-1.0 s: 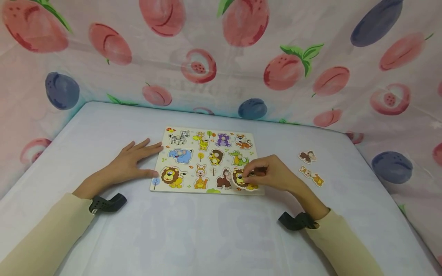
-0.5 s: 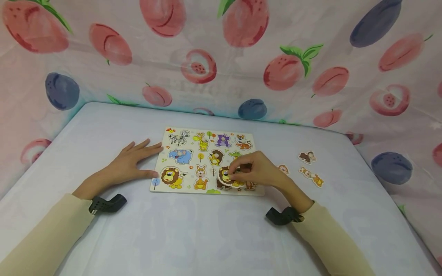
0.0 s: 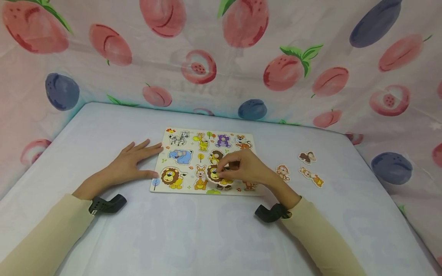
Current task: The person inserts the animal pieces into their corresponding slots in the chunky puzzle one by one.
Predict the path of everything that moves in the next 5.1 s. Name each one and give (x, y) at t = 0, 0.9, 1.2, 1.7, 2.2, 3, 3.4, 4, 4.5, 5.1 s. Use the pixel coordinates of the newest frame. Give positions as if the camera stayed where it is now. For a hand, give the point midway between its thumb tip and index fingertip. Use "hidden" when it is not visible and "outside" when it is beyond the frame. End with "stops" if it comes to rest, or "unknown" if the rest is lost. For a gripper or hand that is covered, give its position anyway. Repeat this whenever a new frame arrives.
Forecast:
lion puzzle piece: (219, 175) (199, 177) (194, 176) (185, 176) (177, 177) (171, 178) stops
right hand: (220, 175) (199, 174) (194, 174) (185, 174) (176, 175) (171, 176) stops

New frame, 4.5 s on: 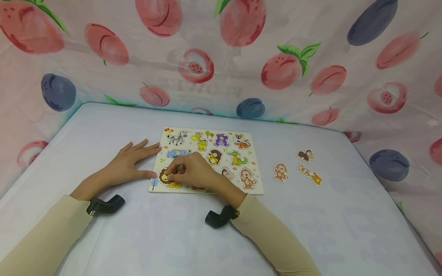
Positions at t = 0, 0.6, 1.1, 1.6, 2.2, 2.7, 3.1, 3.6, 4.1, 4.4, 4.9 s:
right hand: (169, 177) (169, 177) (170, 177) (186, 168) (223, 158) (254, 157) (274, 159) (297, 161) (308, 165) (310, 168) (310, 173)

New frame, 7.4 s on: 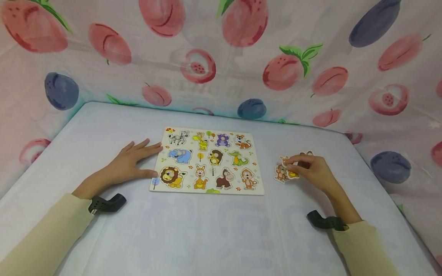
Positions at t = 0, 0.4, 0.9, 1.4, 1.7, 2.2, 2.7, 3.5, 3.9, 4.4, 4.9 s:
orange kangaroo puzzle piece: (290, 168) (279, 165) (268, 162) (253, 163) (245, 165) (233, 167) (223, 168) (208, 171) (203, 173) stops
right hand: (288, 166) (277, 162) (265, 160) (252, 160) (242, 161) (230, 165) (220, 165) (206, 168) (201, 170) (200, 171) (199, 173)

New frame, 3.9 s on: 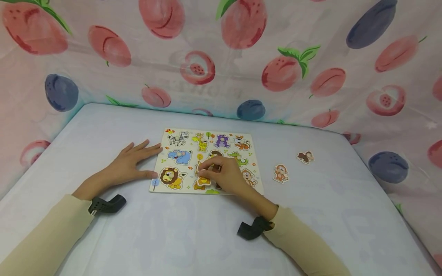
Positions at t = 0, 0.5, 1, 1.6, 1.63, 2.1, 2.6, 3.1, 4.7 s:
right hand: (200, 171) (199, 172) (198, 174) (197, 175) (197, 176) (198, 177) (199, 177) (199, 176) (274, 147)

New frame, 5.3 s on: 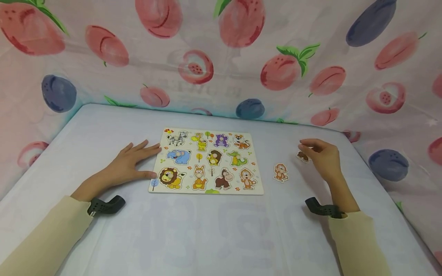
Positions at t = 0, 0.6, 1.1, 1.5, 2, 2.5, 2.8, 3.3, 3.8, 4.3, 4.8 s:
dark brown gorilla puzzle piece: (305, 156) (305, 156) (304, 155) (304, 156) (303, 156) (304, 156) (303, 156) (303, 153) (297, 150) (289, 147) (283, 147)
right hand: (301, 144) (310, 149) (308, 153) (308, 153) (307, 152) (307, 152) (307, 152) (306, 149) (299, 145) (291, 142) (285, 143)

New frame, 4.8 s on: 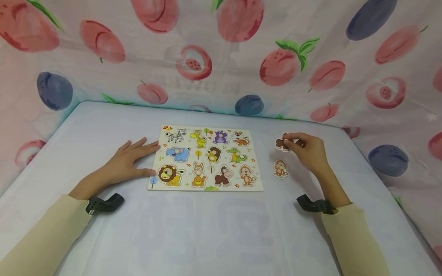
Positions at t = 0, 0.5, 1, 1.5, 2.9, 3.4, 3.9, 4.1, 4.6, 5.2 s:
dark brown gorilla puzzle piece: (283, 143) (276, 144) (267, 146) (257, 149) (232, 161) (227, 168) (224, 173) (223, 175) stops
right hand: (285, 139) (278, 140) (268, 142) (258, 146) (233, 158) (228, 163) (225, 169) (225, 171) (225, 173) (224, 175)

